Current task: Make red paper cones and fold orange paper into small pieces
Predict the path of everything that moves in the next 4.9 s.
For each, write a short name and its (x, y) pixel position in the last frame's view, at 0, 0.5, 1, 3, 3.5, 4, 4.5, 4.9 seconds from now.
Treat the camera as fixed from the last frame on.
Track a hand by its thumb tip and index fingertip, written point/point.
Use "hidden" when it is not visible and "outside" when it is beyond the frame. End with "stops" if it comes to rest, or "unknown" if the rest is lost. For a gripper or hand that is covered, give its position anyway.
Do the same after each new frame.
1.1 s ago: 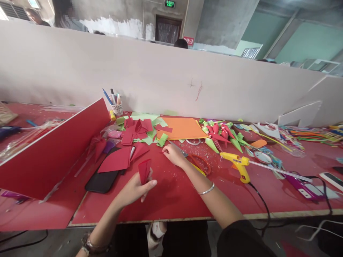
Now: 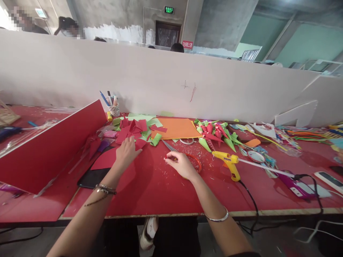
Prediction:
fan-shaped red paper sheet: (105, 160) (105, 160) (105, 160) (109, 160) (157, 186) (158, 189) (160, 182) (159, 182)
left hand: (143, 149)/(137, 139) (152, 160)/(151, 167) (145, 140)/(142, 146) (109, 152)/(113, 151) (150, 190)/(155, 187) (146, 199)/(158, 190) (153, 190)/(152, 192) (152, 186)/(144, 194)
right hand: (166, 160)/(165, 160) (154, 157)/(155, 161) (158, 154)/(158, 146) (172, 181)/(169, 182) (162, 190)/(154, 188) (170, 191)/(166, 188) (171, 186)/(169, 190) (169, 186)/(170, 189)

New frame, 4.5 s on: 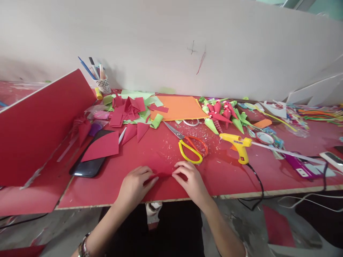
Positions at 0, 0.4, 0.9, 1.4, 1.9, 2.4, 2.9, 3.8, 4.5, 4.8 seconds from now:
fan-shaped red paper sheet: (163, 170) (161, 170) (160, 168) (160, 167) (162, 167) (161, 167) (160, 168) (158, 170) (158, 173) (160, 177)
left hand: (156, 177)/(154, 178) (154, 173)/(146, 181) (152, 170)/(147, 177) (151, 170)/(144, 178) (151, 170)/(145, 177) (151, 170)/(145, 177) (151, 171)/(145, 177) (150, 198)/(152, 178) (141, 194)/(147, 181) (149, 182)/(153, 170)
right hand: (175, 173)/(173, 176) (173, 172)/(174, 175) (172, 171)/(174, 175) (172, 171)/(174, 175) (174, 172)/(174, 174) (177, 171)/(178, 174) (174, 181)/(163, 174) (167, 189)/(162, 174) (178, 180)/(170, 167) (169, 174)/(165, 170)

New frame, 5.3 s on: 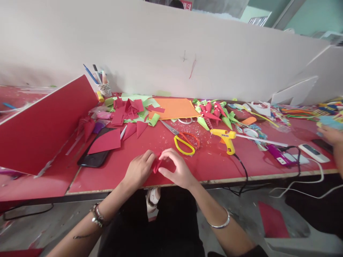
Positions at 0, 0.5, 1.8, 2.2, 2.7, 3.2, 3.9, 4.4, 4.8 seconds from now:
left hand: (152, 162)/(153, 163) (152, 180)/(155, 171) (151, 170)/(146, 176) (146, 169)/(144, 172) (148, 166)/(141, 172) (148, 176)/(158, 172) (159, 189)/(159, 168) (158, 190)/(159, 169) (158, 179)/(157, 160)
right hand: (159, 168)/(159, 161) (162, 173)/(159, 172) (159, 165)/(162, 165) (159, 163)/(162, 164) (159, 164)/(162, 165) (159, 163)/(162, 164) (162, 165)/(163, 161) (173, 161)/(169, 158) (168, 166)/(167, 159)

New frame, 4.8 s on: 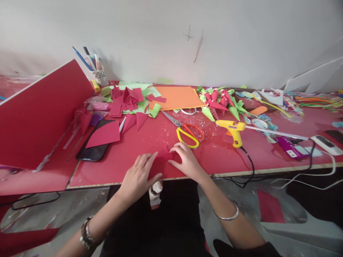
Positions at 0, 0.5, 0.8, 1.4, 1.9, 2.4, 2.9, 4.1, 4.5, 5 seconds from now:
fan-shaped red paper sheet: (164, 156) (164, 159) (164, 158) (162, 163) (162, 157) (165, 155) (162, 159) (161, 154) stops
left hand: (160, 173)/(158, 154) (156, 168)/(156, 169) (157, 168)/(155, 170) (156, 166)/(161, 151) (157, 163)/(159, 143) (156, 161)/(154, 154) (150, 168)/(157, 165) (154, 163)/(149, 169) stops
right hand: (170, 160)/(169, 153) (173, 165)/(168, 160) (172, 163)/(169, 165) (170, 160)/(164, 164) (168, 149)/(163, 154) (165, 144)/(160, 150) (174, 159)/(167, 157) (174, 160)/(174, 163) stops

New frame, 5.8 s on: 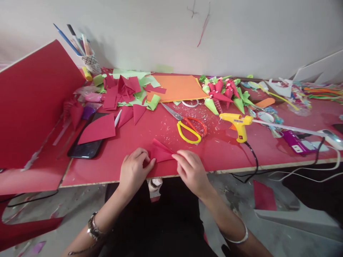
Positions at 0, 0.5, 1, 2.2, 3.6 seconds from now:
fan-shaped red paper sheet: (161, 151) (163, 151) (160, 151) (155, 149) (156, 156)
left hand: (153, 159)/(147, 165) (151, 160)/(158, 151) (157, 181)/(160, 164) (151, 160)/(151, 153) (151, 161)/(147, 163)
right hand: (181, 162)/(173, 156) (174, 170)/(168, 159) (173, 171)/(164, 160) (161, 150)/(161, 151) (159, 158)/(162, 158)

